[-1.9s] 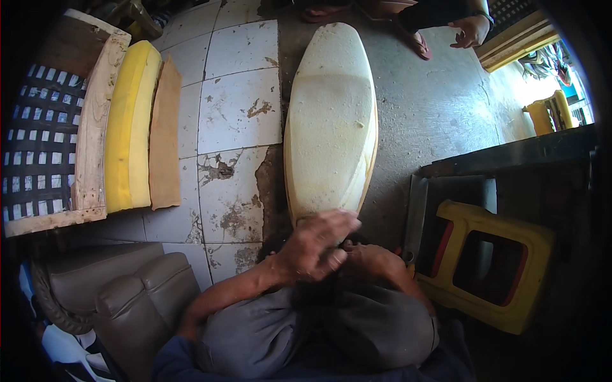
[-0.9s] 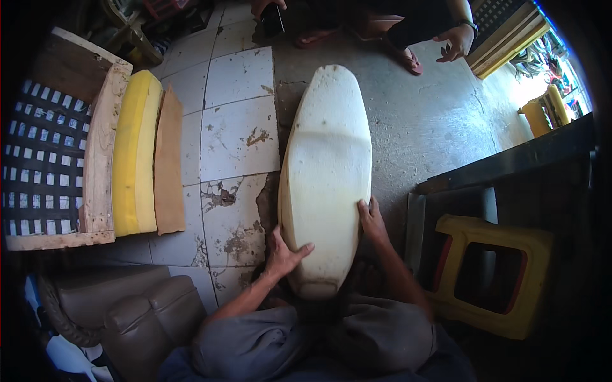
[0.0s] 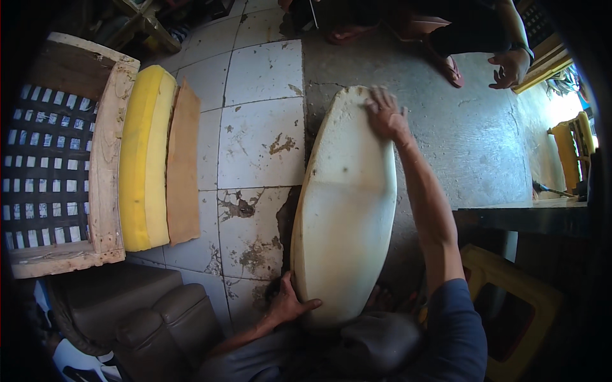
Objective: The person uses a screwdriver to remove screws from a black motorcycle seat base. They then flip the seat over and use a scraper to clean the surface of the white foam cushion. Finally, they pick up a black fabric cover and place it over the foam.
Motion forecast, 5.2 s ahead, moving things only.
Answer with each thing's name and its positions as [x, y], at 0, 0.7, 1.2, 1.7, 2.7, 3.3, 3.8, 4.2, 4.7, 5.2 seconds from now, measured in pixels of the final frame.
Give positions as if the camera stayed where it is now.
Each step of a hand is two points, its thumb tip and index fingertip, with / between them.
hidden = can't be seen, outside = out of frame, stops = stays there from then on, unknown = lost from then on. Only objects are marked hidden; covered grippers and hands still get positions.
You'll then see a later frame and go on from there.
white foam motorcycle seat: [344, 205] [343, 200] [347, 210] [328, 192] [333, 186] stops
left hand: [321, 303]/[289, 269] [320, 308]/[287, 274] [317, 301]/[287, 267] [309, 256]/[286, 233] [348, 235]/[347, 212] [313, 373]/[318, 326] [275, 331]/[267, 307] [267, 360]/[263, 330] [121, 368]/[130, 352] outside
right hand: [365, 102]/[373, 89] [352, 80]/[363, 74] [384, 247]/[385, 240] [366, 221]/[378, 203] [337, 239]/[342, 214] [457, 260]/[444, 245] [431, 365]/[437, 306] [416, 347]/[421, 327] outside outside

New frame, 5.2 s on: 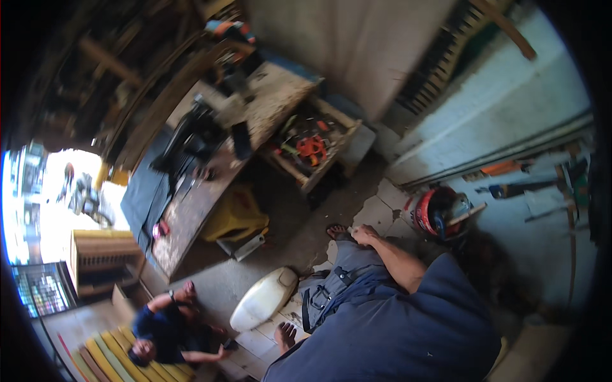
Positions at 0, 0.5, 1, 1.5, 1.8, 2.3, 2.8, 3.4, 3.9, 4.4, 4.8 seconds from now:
black ribbed seat cover: [159, 205] [159, 205] [159, 205] [159, 205] [159, 205] [159, 205] [159, 205] [157, 207] [176, 198] [152, 196] [125, 206]
left hand: [281, 321]/[285, 320] [236, 274]/[221, 273] [290, 302]/[288, 299] [279, 258]/[276, 255] [331, 256]/[328, 253] [241, 305]/[237, 306] [315, 318]/[319, 318] [306, 327]/[308, 323] [337, 268]/[339, 264] [307, 278]/[311, 274] [272, 278]/[277, 275]
right hand: [356, 231]/[358, 234] [408, 239]/[404, 242] [380, 262]/[379, 263] [387, 240]/[387, 240] [423, 231]/[420, 230] [387, 196]/[385, 196] [295, 214]/[292, 209] [167, 193]/[167, 189] [177, 184]/[180, 182] [142, 159]/[144, 160] [120, 174]/[122, 172]

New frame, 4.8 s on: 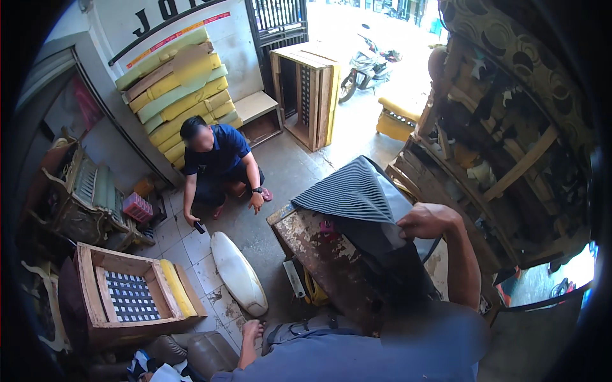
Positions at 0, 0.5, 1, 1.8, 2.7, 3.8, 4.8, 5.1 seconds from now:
black ribbed seat cover: [361, 205] [319, 223] [195, 312] [211, 310] [238, 337] [204, 275] [244, 278] [245, 282]
left hand: [258, 320]/[260, 323] [310, 293]/[279, 242] [171, 325]/[154, 305] [192, 317]/[195, 320] [195, 355]/[212, 347] [156, 293]/[160, 290] [225, 310]/[230, 311] [229, 316]/[232, 318]
right hand: [403, 236]/[404, 231] [343, 210]/[342, 190] [127, 290]/[132, 281] [229, 314]/[233, 305] [257, 332]/[251, 341] [236, 234]/[246, 234] [282, 277]/[286, 277] [286, 284]/[292, 283]

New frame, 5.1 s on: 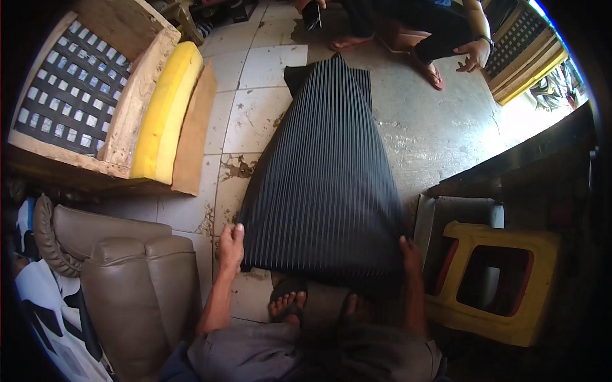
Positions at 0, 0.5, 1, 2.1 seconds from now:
black ribbed seat cover: [323, 177] [326, 192] [324, 201] [323, 173]
left hand: [241, 225]/[242, 231] [248, 252]/[245, 257] [238, 270]/[237, 275] [336, 180]/[331, 155]
right hand: [401, 237]/[401, 239] [391, 260]/[393, 261] [398, 272]/[397, 269] [325, 147]/[332, 129]

